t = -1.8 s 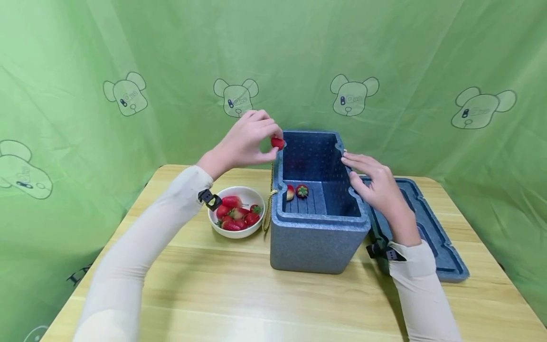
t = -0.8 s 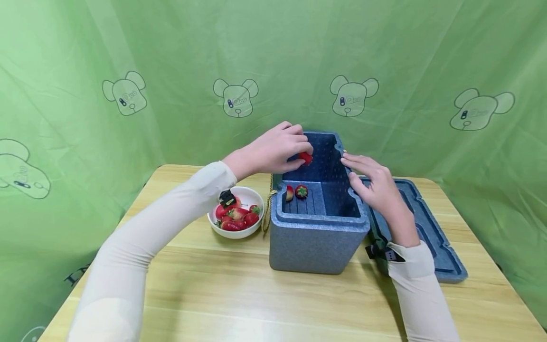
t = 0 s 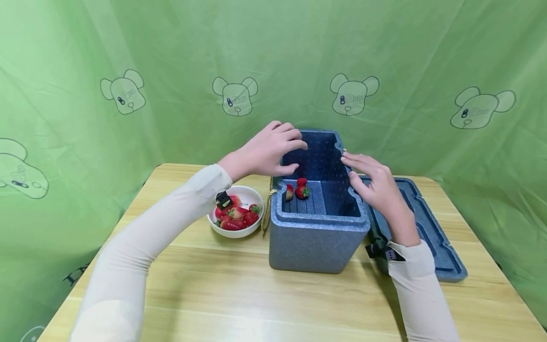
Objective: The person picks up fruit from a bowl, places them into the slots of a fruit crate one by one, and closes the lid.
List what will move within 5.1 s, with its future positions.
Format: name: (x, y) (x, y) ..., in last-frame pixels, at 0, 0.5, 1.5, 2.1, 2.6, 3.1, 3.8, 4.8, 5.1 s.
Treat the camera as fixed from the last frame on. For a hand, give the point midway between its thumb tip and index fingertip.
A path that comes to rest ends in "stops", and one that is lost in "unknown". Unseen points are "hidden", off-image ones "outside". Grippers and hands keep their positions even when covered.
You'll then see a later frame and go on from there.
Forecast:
left hand: (315, 156) (301, 151) (267, 177) (268, 206) (268, 216) (267, 216) (267, 215) (261, 207) (258, 205)

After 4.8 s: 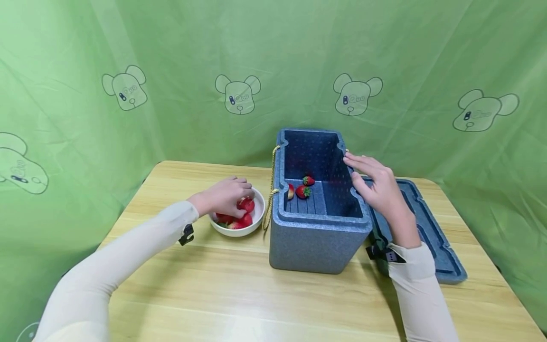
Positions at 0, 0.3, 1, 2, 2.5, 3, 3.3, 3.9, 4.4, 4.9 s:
round red cherry with stem: (242, 204) (239, 201) (239, 188) (241, 164) (255, 150) (274, 140) (283, 143) (298, 145) (304, 151) (307, 156)
left hand: (262, 206) (259, 204) (254, 188) (255, 166) (269, 151) (287, 141) (296, 144) (310, 146) (317, 151) (322, 156)

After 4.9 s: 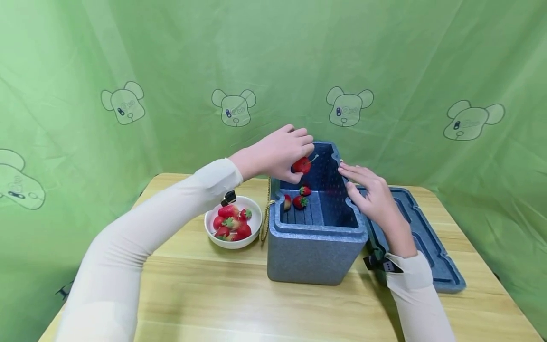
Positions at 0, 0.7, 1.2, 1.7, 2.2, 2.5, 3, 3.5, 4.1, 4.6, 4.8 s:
round red cherry with stem: (302, 165) (299, 174) (293, 208) (318, 216) stops
left hand: (317, 165) (314, 175) (309, 177) (309, 176) (300, 169) (288, 167) (265, 179) (253, 198) (259, 217) (261, 226) (261, 227)

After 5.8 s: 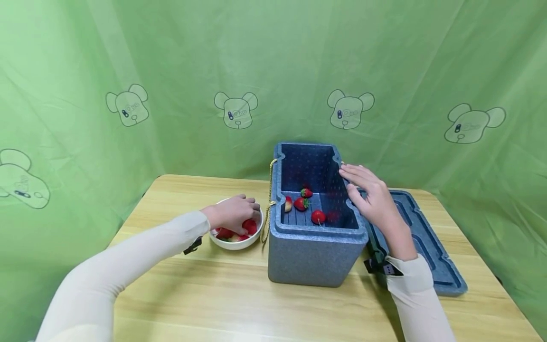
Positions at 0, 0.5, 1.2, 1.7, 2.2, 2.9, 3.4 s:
plump red strawberry: (250, 226) (249, 225) (245, 216) (242, 206) (243, 191) (251, 162) hidden
left hand: (267, 227) (267, 227) (258, 218) (254, 207) (254, 191) (262, 163) unknown

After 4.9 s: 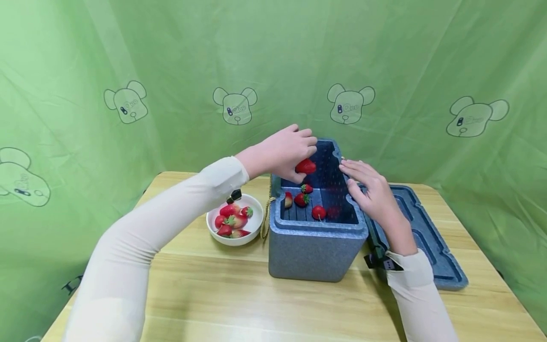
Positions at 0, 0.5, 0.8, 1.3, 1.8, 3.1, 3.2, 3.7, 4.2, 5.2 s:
plump red strawberry: (306, 167) (305, 170) (311, 203) (316, 203) stops
left hand: (320, 166) (318, 170) (318, 170) (315, 170) (306, 168) (257, 203) (255, 208) (254, 217) (250, 221) (249, 222)

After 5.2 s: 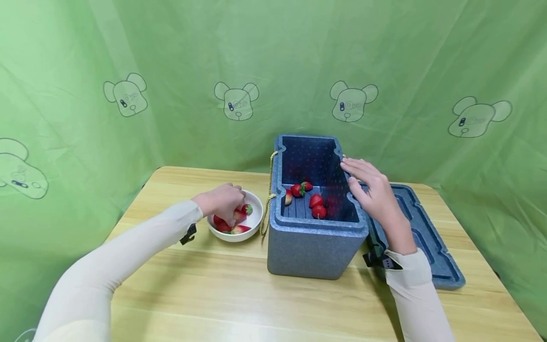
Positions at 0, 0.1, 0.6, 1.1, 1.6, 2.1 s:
long strawberry with pale top: (238, 218) (238, 217) (236, 209) (235, 192) (240, 168) (261, 145)
left hand: (248, 218) (248, 217) (244, 211) (245, 195) (251, 170) (272, 145)

